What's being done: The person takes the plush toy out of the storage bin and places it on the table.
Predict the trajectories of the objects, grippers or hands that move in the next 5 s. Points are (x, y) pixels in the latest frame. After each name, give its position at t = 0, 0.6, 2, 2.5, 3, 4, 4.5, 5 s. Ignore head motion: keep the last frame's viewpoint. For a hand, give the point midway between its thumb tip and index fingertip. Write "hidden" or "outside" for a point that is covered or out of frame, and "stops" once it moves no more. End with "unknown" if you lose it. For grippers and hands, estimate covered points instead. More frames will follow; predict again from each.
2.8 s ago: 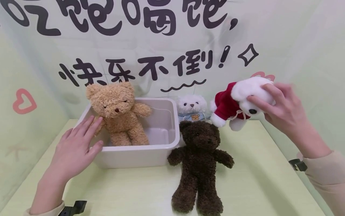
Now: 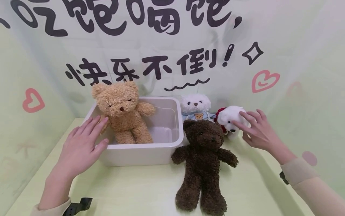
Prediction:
tan teddy bear: (123, 115) (123, 115) (123, 115) (123, 115) (124, 120) (133, 100) (160, 74) (211, 72)
right hand: (233, 126) (216, 87) (117, 94) (107, 102) (107, 108) (115, 84) (164, 60) (225, 60)

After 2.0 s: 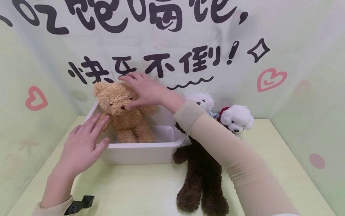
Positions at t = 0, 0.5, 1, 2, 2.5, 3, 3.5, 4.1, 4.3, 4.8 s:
tan teddy bear: (124, 113) (124, 113) (125, 119) (133, 99) (160, 72) (214, 70) (241, 69) (257, 79) (262, 82) (273, 102)
right hand: (118, 93) (109, 101) (109, 106) (116, 83) (164, 58) (228, 57) (260, 55) (277, 65) (278, 67) (291, 81)

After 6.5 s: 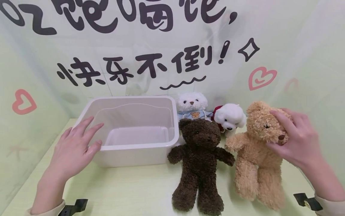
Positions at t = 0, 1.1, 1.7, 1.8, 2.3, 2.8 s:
tan teddy bear: (261, 151) (247, 161) stops
right hand: (264, 126) (242, 136) (238, 134) (238, 135) (237, 133) (242, 131)

